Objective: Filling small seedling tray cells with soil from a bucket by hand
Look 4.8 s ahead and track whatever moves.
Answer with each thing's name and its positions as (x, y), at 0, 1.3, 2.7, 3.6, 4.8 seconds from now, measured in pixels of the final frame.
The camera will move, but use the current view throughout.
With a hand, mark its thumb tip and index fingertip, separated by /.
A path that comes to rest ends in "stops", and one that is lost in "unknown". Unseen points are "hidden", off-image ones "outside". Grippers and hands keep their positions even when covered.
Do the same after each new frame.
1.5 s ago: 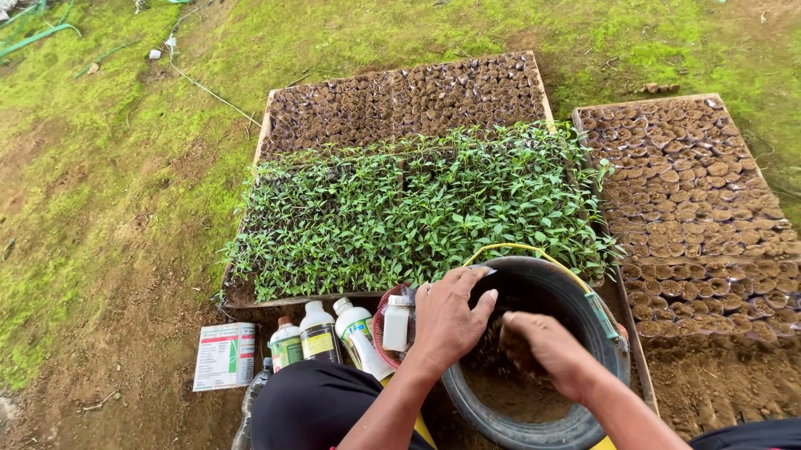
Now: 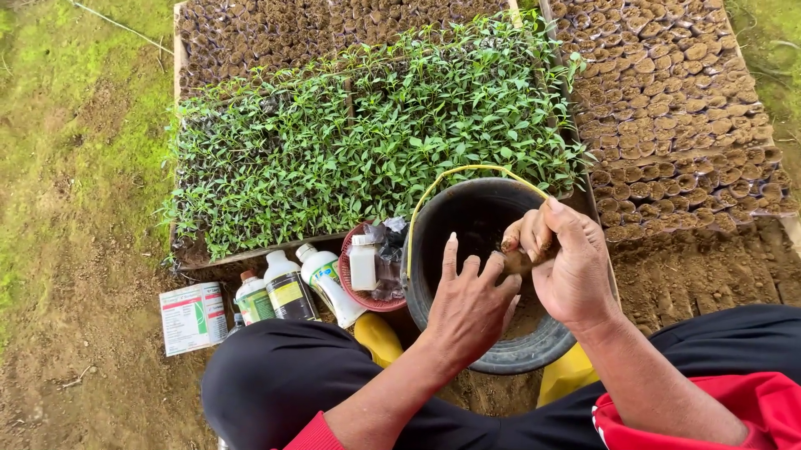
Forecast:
small plastic seedling sleeve: (498, 262) (472, 246) (460, 250) (487, 262) (474, 248)
left hand: (517, 295)/(513, 279) (488, 277)/(479, 257) (474, 276)/(467, 256) (503, 289)/(497, 274) (485, 268)/(479, 260)
right hand: (549, 199)/(545, 249) (519, 245)/(507, 245) (484, 257)/(488, 270) (521, 214)/(521, 251) (501, 261)/(481, 227)

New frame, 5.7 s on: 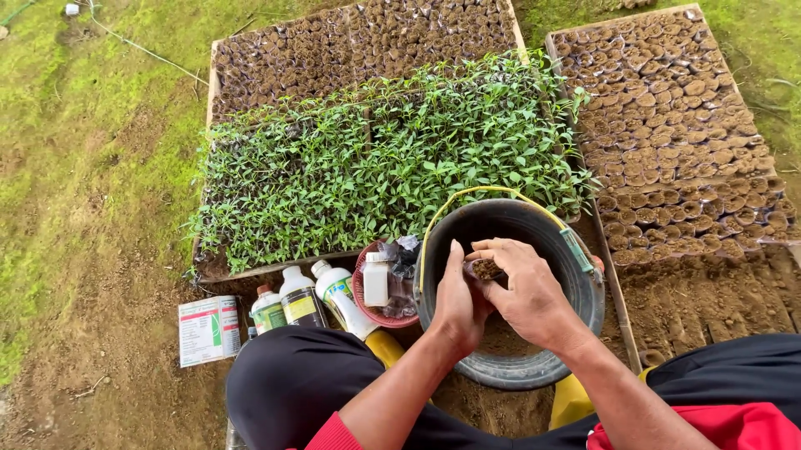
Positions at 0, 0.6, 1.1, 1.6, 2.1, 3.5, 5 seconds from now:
small plastic seedling sleeve: (483, 270) (468, 264) (467, 265) (449, 249) (450, 250) (494, 290) (478, 266)
left hand: (458, 240)/(489, 257) (442, 234)/(478, 263) (445, 234)/(475, 267) (418, 224)/(467, 243) (420, 224)/(469, 244) (475, 254)/(507, 286) (459, 234)/(483, 262)
right hand: (476, 278)/(468, 256) (500, 272)/(462, 243) (504, 272)/(467, 247) (476, 310)/(471, 308) (494, 317)/(512, 311) (535, 206)/(526, 249) (523, 245)/(492, 227)

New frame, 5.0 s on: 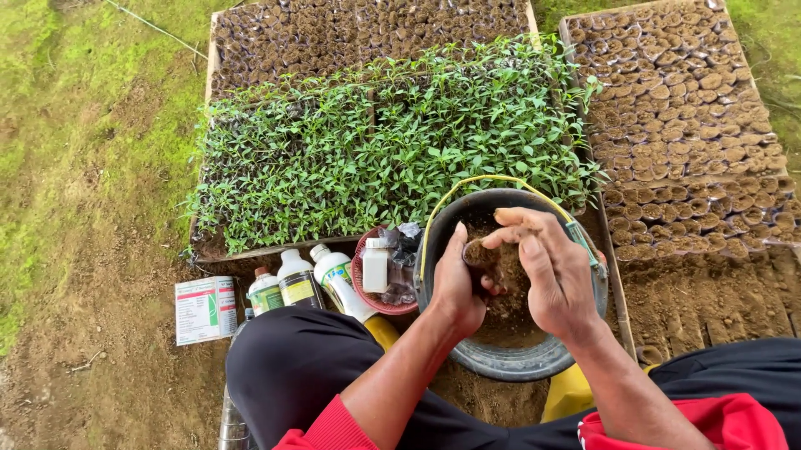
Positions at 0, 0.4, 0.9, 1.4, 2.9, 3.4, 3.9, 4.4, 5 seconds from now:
small plastic seedling sleeve: (481, 256) (471, 248) (469, 248) (465, 249) (469, 251) (466, 251) (520, 220) outside outside
left hand: (463, 223)/(486, 252) (452, 215)/(476, 243) (448, 215)/(475, 244) (447, 215)/(473, 243) (445, 207)/(490, 201) (439, 219)/(469, 207) (432, 218)/(475, 215) (439, 220)/(473, 227) (447, 223)/(470, 236)
right hand: (531, 237)/(500, 217) (498, 266)/(485, 218) (492, 269)/(482, 221) (482, 276)/(465, 233) (487, 240)/(485, 217) (471, 255)/(462, 233) (532, 224)/(510, 211) outside outside

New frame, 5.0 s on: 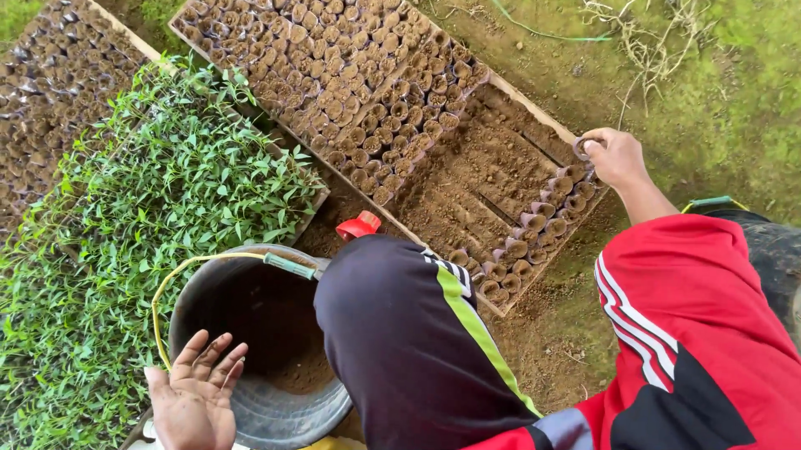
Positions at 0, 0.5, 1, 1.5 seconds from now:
small plastic seedling sleeve: (586, 149) (575, 155) (566, 160) (579, 167)
left hand: (145, 369)/(207, 334) (165, 375)/(221, 342) (177, 365)/(230, 338) (179, 367)/(231, 340)
right hand: (589, 144)/(583, 141) (590, 149)/(578, 142) (579, 154)/(562, 145) (592, 160)/(591, 161)

